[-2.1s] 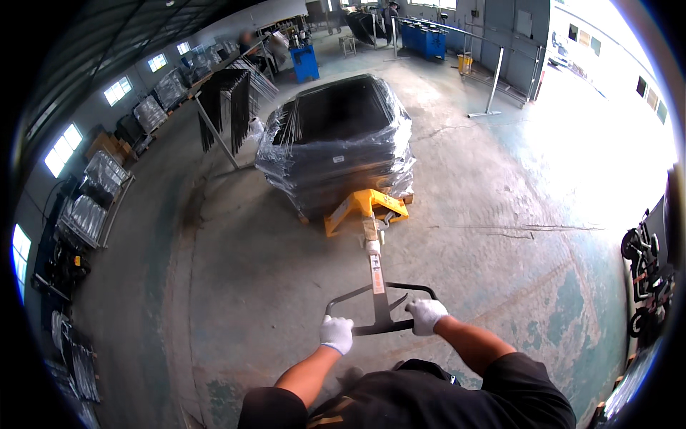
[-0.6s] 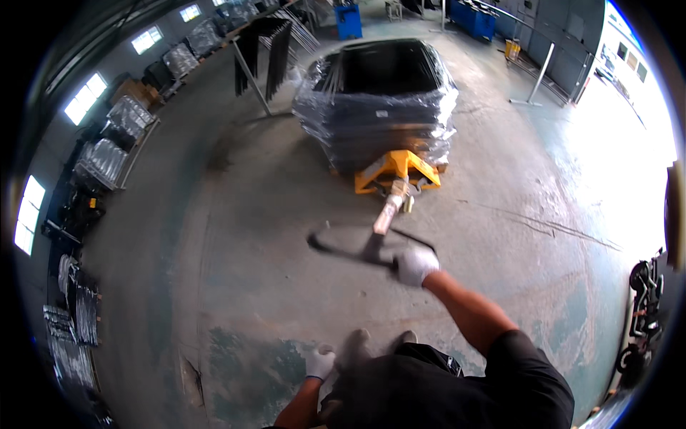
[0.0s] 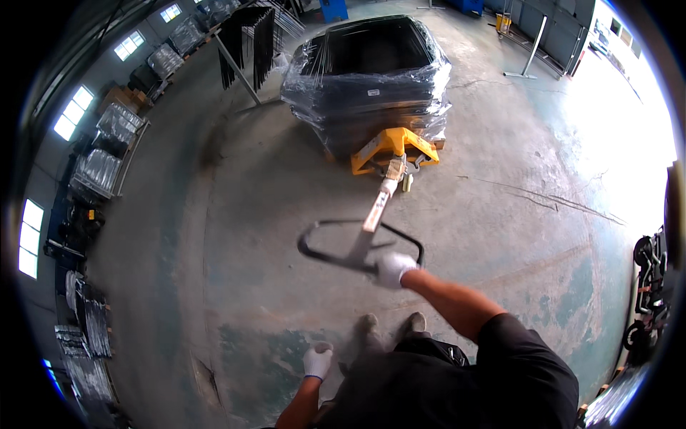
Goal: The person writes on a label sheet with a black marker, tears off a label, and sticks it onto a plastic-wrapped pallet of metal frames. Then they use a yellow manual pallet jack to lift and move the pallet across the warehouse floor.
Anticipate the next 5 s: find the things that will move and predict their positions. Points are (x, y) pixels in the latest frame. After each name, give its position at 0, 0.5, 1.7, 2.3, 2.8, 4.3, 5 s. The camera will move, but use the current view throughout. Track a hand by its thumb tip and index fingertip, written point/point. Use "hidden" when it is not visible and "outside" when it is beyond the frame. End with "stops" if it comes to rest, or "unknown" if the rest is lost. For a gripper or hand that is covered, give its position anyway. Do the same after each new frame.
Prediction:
yellow manual pallet jack: (397, 144) (393, 144) (379, 142) (375, 142) (382, 143) (368, 137) (359, 153)
left hand: (330, 350)/(329, 347) (327, 344)/(328, 341) (334, 356)/(336, 354) (325, 353)/(325, 352) (319, 354)/(320, 353) (336, 363)/(336, 360) (320, 364)/(323, 361)
right hand: (381, 276)/(381, 269) (381, 311)/(381, 303) (366, 242)/(371, 234) (377, 166)/(391, 166) (367, 320)/(371, 304) (358, 259)/(366, 245) (380, 160)/(391, 155)

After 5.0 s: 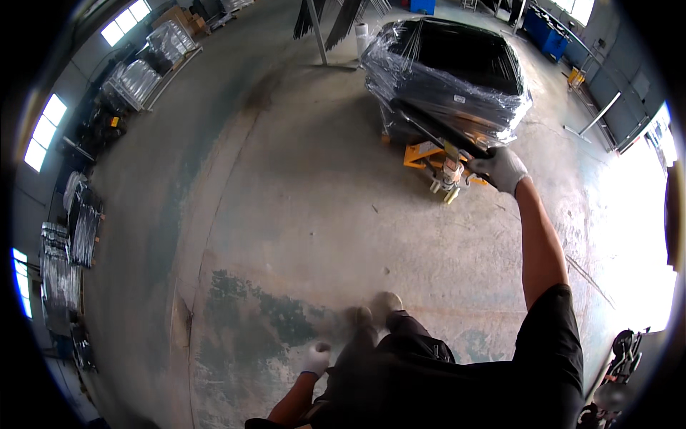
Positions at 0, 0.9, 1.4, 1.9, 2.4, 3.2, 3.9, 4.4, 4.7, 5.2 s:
yellow manual pallet jack: (447, 159) (445, 154) (430, 174) (423, 206) (415, 236) (270, 226) (183, 181) (156, 183) (130, 193) (113, 180)
plastic-wrapped pallet of metal frames: (448, 84) (448, 84) (448, 84) (419, 150) (408, 176) (239, 155) (164, 121) (145, 130) (121, 152) (109, 146)
left hand: (326, 352)/(329, 350) (336, 364)/(338, 360) (330, 368)/(329, 364) (348, 415)/(349, 412) (333, 427)/(331, 425) (220, 390)/(220, 389) (131, 322)/(133, 321) (111, 286)/(114, 286) (107, 282)/(109, 282) (92, 263)/(93, 262)
right hand: (466, 173)/(474, 171) (448, 214)/(457, 214) (409, 293)/(416, 281) (447, 255)/(449, 249) (426, 288)/(428, 283) (280, 280)/(285, 277) (192, 229)/(196, 223) (157, 199)/(164, 203) (134, 208)/(137, 208) (114, 211)/(116, 212)

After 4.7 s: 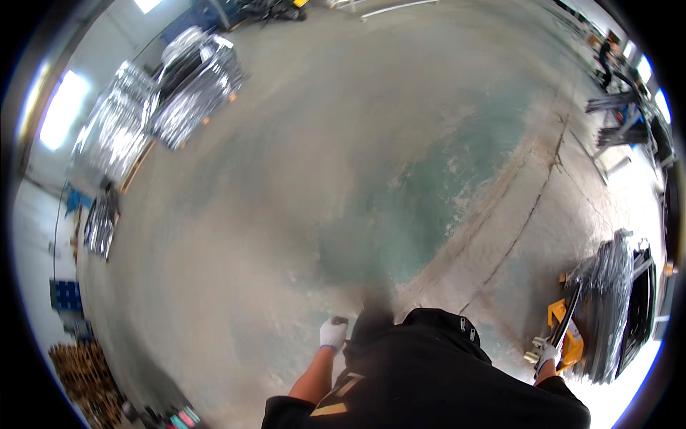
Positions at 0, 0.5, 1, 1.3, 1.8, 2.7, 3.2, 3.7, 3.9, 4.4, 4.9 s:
yellow manual pallet jack: (568, 339) (569, 275) (571, 211) (567, 155) (569, 91) (617, 122) (632, 117) (643, 99) hidden hidden hidden
plastic-wrapped pallet of metal frames: (611, 307) (610, 252) (616, 191) (619, 144) (609, 86) (643, 99) hidden hidden hidden hidden hidden
left hand: (346, 322)/(347, 319) (295, 226)/(298, 222) (287, 148)/(291, 145) (292, 89)/(296, 89) (327, 43)/(331, 43) (424, 6)/(427, 6) (457, 9)/(460, 11) (503, 6)/(505, 8) (529, 7)/(532, 9) (582, 38)/(584, 41) unknown
right hand: (546, 338)/(543, 335) (522, 300)/(524, 306) (506, 231)/(514, 242) (495, 167)/(504, 182) (490, 88)/(496, 101) (553, 93)/(557, 105) (574, 77)/(575, 86) (593, 59)/(594, 67) (598, 51)/(600, 59) (611, 59)/(614, 72) unknown

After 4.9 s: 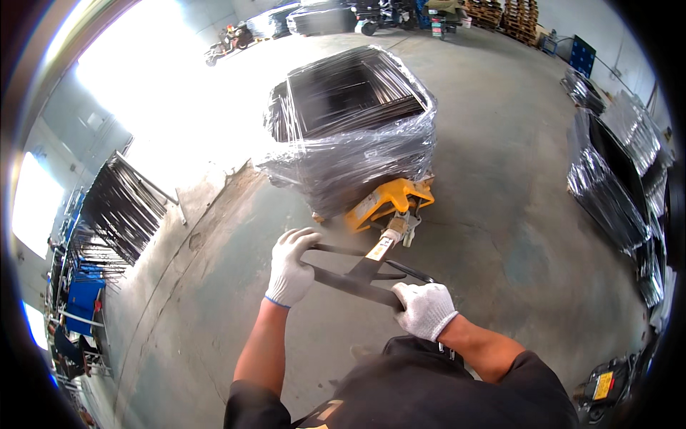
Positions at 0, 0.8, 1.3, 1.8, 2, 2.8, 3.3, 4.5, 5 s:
yellow manual pallet jack: (396, 198) (446, 135) (425, 108) (436, 96) (441, 99) (429, 148) (401, 174) (344, 192) (339, 182)
plastic-wrapped pallet of metal frames: (349, 131) (411, 74) (394, 72) (403, 61) (410, 62) (411, 105) (394, 129) (353, 159) (353, 156)
left hand: (303, 263)/(316, 238) (386, 148)/(388, 141) (443, 162)/(440, 147) (451, 143)/(450, 136) (455, 151)/(453, 149) (436, 200)/(434, 187) (399, 215)/(397, 202) (334, 206)/(335, 200) (315, 182)/(315, 180)
right hand: (398, 309)/(401, 297) (474, 113)/(486, 114) (475, 103)/(483, 96) (462, 90)/(469, 82) (460, 93)/(465, 82) (445, 115)/(450, 113) (425, 133)/(430, 132) (386, 170)/(389, 175) (367, 173)/(368, 176)

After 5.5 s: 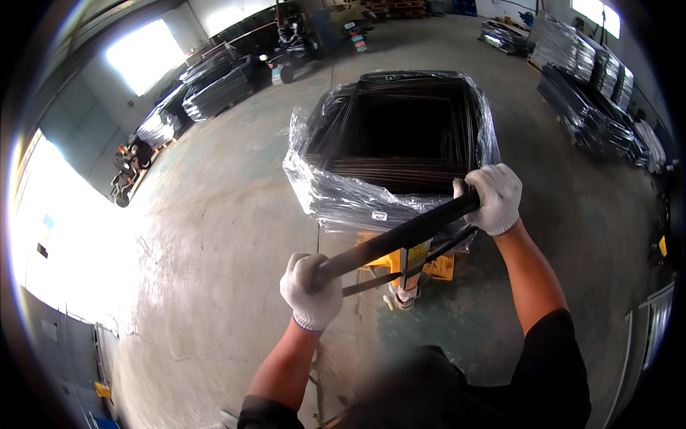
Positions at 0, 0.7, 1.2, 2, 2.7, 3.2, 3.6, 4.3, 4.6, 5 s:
yellow manual pallet jack: (403, 261) (377, 251) (379, 234) (382, 213) (431, 149) (461, 123) (475, 102) (486, 79) (484, 72) (484, 63)
plastic-wrapped pallet of metal frames: (392, 154) (380, 188) (383, 186) (393, 165) (436, 107) (458, 88) (468, 73) (477, 58) (475, 52) (476, 46)
left hand: (325, 266)/(325, 262) (315, 234)/(315, 235) (341, 210)/(341, 210) (341, 173)/(342, 174) (412, 111)/(411, 110) (445, 99)/(444, 98) (465, 87)/(464, 86) (465, 71)/(465, 69) (466, 65)/(466, 64) (466, 58)/(466, 57)
right hand: (462, 181)/(474, 188) (404, 214)/(410, 221) (410, 209)/(413, 215) (396, 198)/(396, 196) (453, 135)/(455, 130) (487, 112)/(488, 108) (504, 90)/(506, 90) (500, 67)/(501, 66) (498, 62)/(499, 60) (495, 54)/(495, 51)

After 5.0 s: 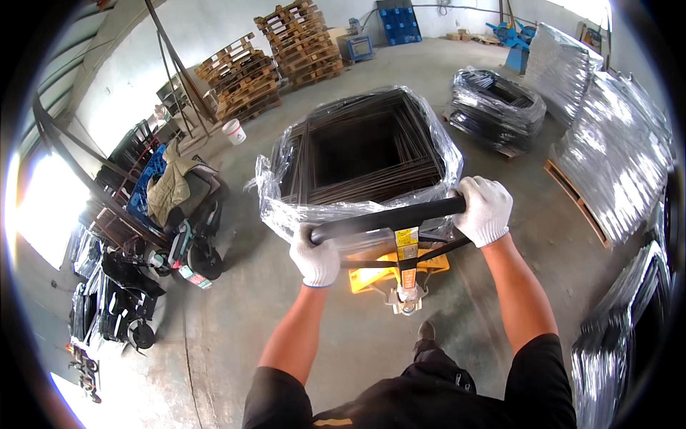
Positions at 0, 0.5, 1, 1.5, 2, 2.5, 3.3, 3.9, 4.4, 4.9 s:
yellow manual pallet jack: (400, 270) (379, 177) (370, 127) (364, 102) (360, 90) (361, 85) (356, 91) (359, 94) (358, 98) (356, 113)
plastic-wrapped pallet of metal frames: (360, 169) (350, 116) (349, 88) (349, 75) (347, 70) (350, 68) (347, 76) (351, 80) (351, 84) (346, 94)
left hand: (320, 234)/(318, 231) (322, 164)/(322, 159) (331, 119)/(331, 117) (327, 107)/(326, 106) (331, 107)/(331, 104) (343, 110)/(344, 107) (360, 114)/(360, 113) (365, 114)/(365, 113) (362, 120)/(362, 117) (366, 149)/(363, 146)
right hand: (455, 202)/(460, 197) (413, 126)/(416, 123) (395, 94)/(396, 91) (378, 89)/(379, 83) (374, 90)/(376, 88) (379, 97)/(382, 96) (389, 104)/(387, 103) (394, 105)/(387, 109) (390, 110)/(385, 113) (385, 120)/(379, 117)

